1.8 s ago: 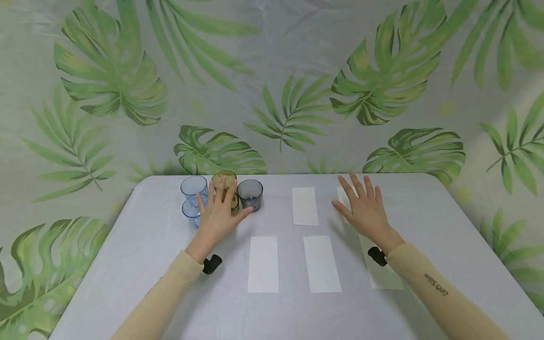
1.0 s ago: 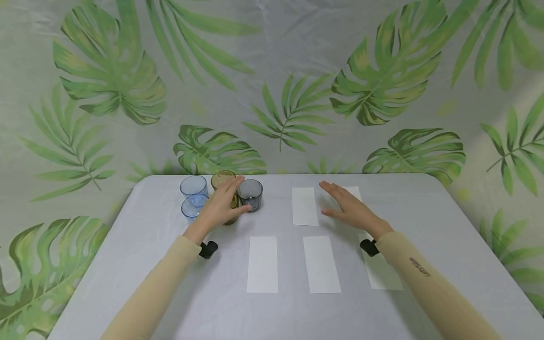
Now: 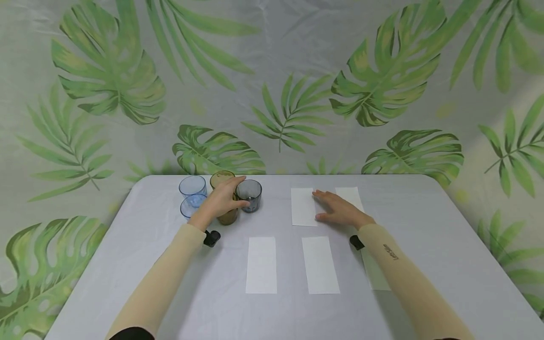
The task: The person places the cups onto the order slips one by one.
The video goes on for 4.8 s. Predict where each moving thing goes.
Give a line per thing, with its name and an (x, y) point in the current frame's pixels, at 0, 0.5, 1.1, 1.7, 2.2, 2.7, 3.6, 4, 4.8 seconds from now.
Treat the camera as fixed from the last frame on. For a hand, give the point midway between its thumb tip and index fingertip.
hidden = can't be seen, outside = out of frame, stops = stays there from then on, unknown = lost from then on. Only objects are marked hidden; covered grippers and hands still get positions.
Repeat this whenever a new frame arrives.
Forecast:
gray glass cup: (249, 195) (249, 195) (250, 195) (251, 195) (256, 192) (277, 194) (295, 197) (301, 198) (306, 198)
left hand: (252, 189) (254, 190) (254, 190) (256, 190) (262, 187) (281, 189) (299, 193) (305, 194) (310, 193)

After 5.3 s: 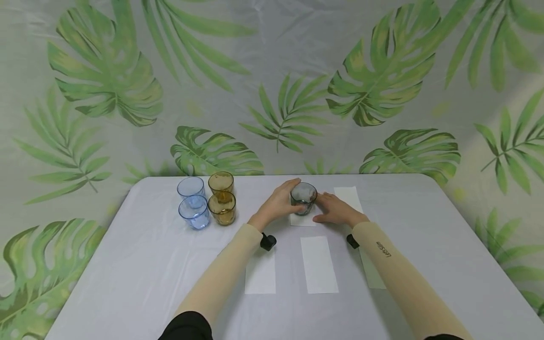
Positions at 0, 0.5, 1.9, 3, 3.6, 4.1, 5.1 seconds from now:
amber glass cup: (223, 208) (223, 208) (223, 208) (223, 208) (222, 208) (222, 209) (242, 208)
left hand: (306, 193) (293, 191) (236, 199) (229, 201) unknown
right hand: (315, 206) (316, 205) (347, 198) (358, 203) stops

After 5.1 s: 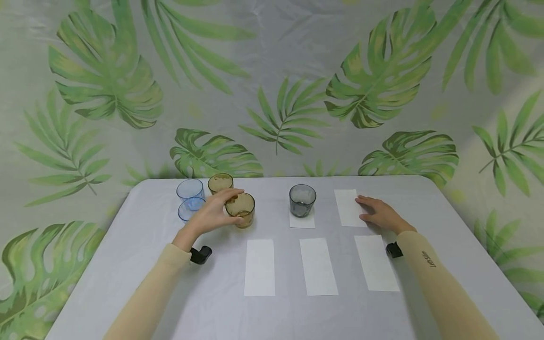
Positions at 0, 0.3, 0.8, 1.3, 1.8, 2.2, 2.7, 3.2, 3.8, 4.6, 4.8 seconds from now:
amber glass cup: (241, 210) (251, 211) (274, 214) (294, 213) (313, 215) (327, 212) (342, 207) (350, 204) (352, 199) (358, 198) (359, 199)
left hand: (248, 205) (260, 206) (281, 209) (300, 208) (320, 210) (334, 208) (348, 202) (356, 198) (357, 192) (363, 192) (363, 192)

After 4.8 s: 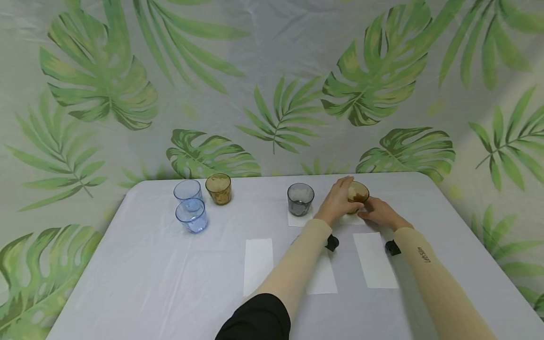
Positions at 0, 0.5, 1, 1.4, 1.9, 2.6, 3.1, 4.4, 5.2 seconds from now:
left hand: (361, 190) (359, 189) (359, 190) (354, 195) (328, 200) (274, 204) (241, 205) (190, 211) (193, 212)
right hand: (359, 204) (359, 204) (360, 204) (363, 205) (367, 208) (375, 217) (380, 224) (390, 246) (386, 257)

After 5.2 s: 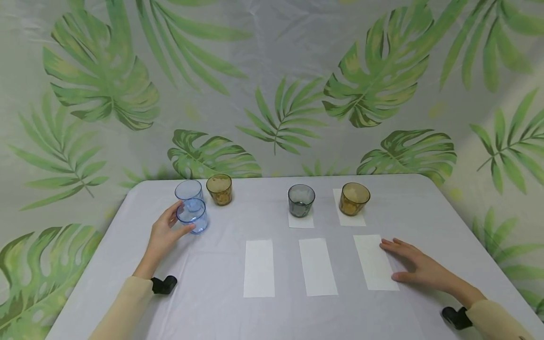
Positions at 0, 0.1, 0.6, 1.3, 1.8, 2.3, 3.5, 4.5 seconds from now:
blue glass cup: (193, 215) (193, 216) (193, 216) (228, 218) (262, 221) (294, 226) (354, 243) (379, 250)
left hand: (194, 212) (194, 212) (195, 213) (229, 215) (261, 220) (294, 224) (353, 240) (380, 245)

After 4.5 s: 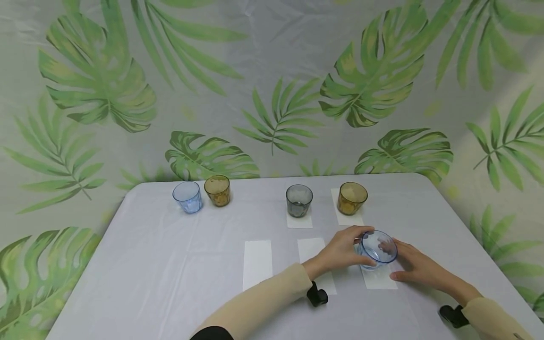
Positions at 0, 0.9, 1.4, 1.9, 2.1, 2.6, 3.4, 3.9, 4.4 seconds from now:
left hand: (377, 244) (381, 246) (381, 245) (358, 236) (340, 228) (303, 219) (253, 202) (229, 199) (219, 197)
right hand: (390, 259) (384, 257) (384, 257) (383, 257) (384, 257) (391, 254) (389, 243) (376, 240) (362, 239)

